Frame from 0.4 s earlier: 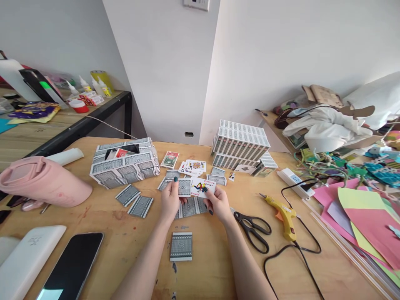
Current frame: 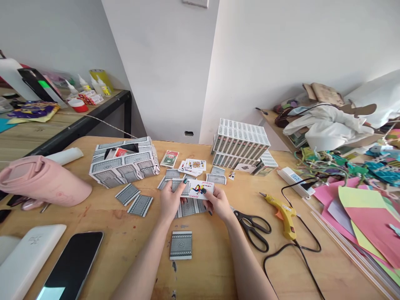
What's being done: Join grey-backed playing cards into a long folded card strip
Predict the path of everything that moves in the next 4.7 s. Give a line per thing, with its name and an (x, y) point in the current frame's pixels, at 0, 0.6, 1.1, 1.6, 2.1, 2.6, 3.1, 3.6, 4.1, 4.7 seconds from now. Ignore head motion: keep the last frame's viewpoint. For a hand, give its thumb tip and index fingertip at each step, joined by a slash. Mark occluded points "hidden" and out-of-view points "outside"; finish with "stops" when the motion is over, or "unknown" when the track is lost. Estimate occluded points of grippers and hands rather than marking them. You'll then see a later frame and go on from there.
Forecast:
grey-backed folded card strip: (181, 187) (182, 188) (185, 190) (188, 190) (186, 190) (165, 181) (163, 181) (169, 183) (169, 180) (177, 185)
joker playing card: (201, 189) (202, 189) (201, 190) (202, 190) (202, 190) (181, 178) (179, 177) (184, 180) (185, 178) (192, 183)
folded grey-backed card: hidden hidden hidden hidden hidden (188, 186) (188, 186) (191, 190) (201, 186) (206, 183)
left hand: (185, 182)/(182, 186) (180, 181)/(182, 189) (182, 182)/(182, 190) (186, 184)/(184, 193) (191, 186)/(188, 191) (168, 176)/(168, 182) (165, 176)/(166, 183) (161, 178)/(170, 186) (175, 180)/(172, 183) (183, 183)/(179, 185)
right hand: (204, 190)/(206, 198) (204, 189)/(205, 193) (204, 189)/(205, 193) (200, 189)/(203, 194) (199, 190)/(201, 195) (206, 186)/(203, 186) (191, 195)/(192, 185) (190, 196)/(196, 185) (205, 184)/(209, 185) (210, 183)/(214, 184)

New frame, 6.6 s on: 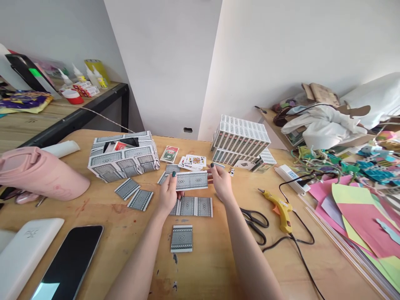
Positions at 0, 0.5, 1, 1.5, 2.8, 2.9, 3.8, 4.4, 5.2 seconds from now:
grey-backed folded card strip: (191, 181) (187, 179) (182, 176) (182, 176) (181, 180) (175, 174) (163, 167) (173, 172) (176, 174)
black-suit face card: hidden (201, 157) (210, 170) (208, 175) (199, 179) (194, 170) (180, 158) (191, 168) (194, 169)
left hand: (177, 174)/(179, 185) (172, 174)/(176, 183) (166, 171)/(172, 180) (166, 170)/(171, 181) (164, 172)/(166, 183) (156, 171)/(160, 181) (142, 170)/(152, 177) (154, 170)/(159, 179) (157, 171)/(162, 179)
right hand: (212, 166)/(207, 166) (206, 160)/(209, 165) (217, 171)/(217, 177) (213, 175)/(216, 181) (200, 177)/(202, 187) (200, 174)/(195, 186) (195, 174)/(190, 174) (213, 177)/(214, 178) (210, 179)/(210, 172)

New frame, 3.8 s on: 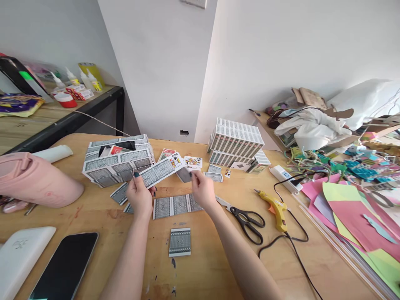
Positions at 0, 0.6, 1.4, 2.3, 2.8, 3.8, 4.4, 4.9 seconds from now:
grey-backed folded card strip: (160, 171) (170, 176) (173, 177) (174, 177) (176, 178) (184, 183) (186, 185) (189, 185)
black-suit face card: (177, 161) (188, 171) (191, 172) (192, 173) (194, 174) (201, 183) stops
folded grey-backed card: hidden (207, 176) (206, 182) (206, 181) (208, 181) (214, 185) stops
left hand: (139, 174)/(149, 181) (151, 174)/(156, 182) (154, 175)/(159, 183) (154, 175)/(160, 183) (157, 175)/(162, 185) (167, 177)/(167, 187) (168, 178)/(167, 189) (177, 184)/(174, 179)
right hand: (193, 177)/(187, 177) (210, 179)/(211, 180) (207, 181)/(207, 174) (208, 181)/(207, 174) (208, 179)/(208, 172) (209, 184)/(209, 172) (209, 183)/(206, 176) (209, 182)/(206, 177)

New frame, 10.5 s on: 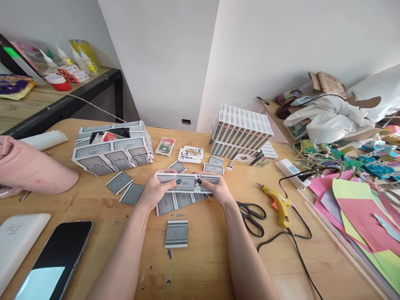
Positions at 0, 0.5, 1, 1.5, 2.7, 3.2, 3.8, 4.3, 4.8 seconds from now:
grey-backed folded card strip: (188, 183) (187, 179) (184, 169) (157, 180) (171, 184) (171, 185) (175, 178) (171, 187) (173, 186)
left hand: (179, 181)/(176, 173) (178, 178)/(175, 170) (174, 176)/(162, 155) (154, 164)/(161, 160) (167, 169)/(169, 171) (170, 172)/(170, 173) (147, 165)/(156, 156) (151, 173)/(149, 173) (152, 173)/(153, 168)
right hand: (200, 181)/(196, 176) (205, 175)/(200, 171) (207, 172)/(207, 162) (175, 200)/(179, 179) (177, 203)/(184, 185) (177, 204)/(184, 185) (183, 195)/(196, 174) (181, 199)/(184, 182) (182, 197)/(190, 178)

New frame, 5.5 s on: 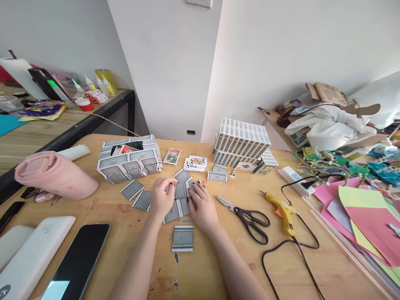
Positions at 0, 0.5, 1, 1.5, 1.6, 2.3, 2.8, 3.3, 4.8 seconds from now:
folded grey-backed card: (142, 200) (142, 200) (146, 200) (148, 195) (151, 194) (176, 180) (177, 182) (178, 183) (179, 187)
black-suit face card: hidden hidden (197, 163) (197, 163) (198, 162) (206, 178) (199, 180) (198, 182) (195, 189)
left hand: (172, 186)/(178, 183) (181, 206)/(189, 196) (145, 199)/(140, 192) (149, 194)/(148, 196) (154, 193)/(153, 194) (182, 182)/(179, 176) (178, 179)/(178, 173) (181, 180)/(179, 173) (185, 183)/(181, 182)
right hand: (194, 200)/(188, 190) (195, 207)/(190, 198) (200, 205)/(193, 199) (201, 162)/(206, 162) (201, 163)/(205, 163) (211, 180)/(210, 184) (205, 181)/(206, 186) (201, 183)/(202, 187) (198, 188)/(200, 189)

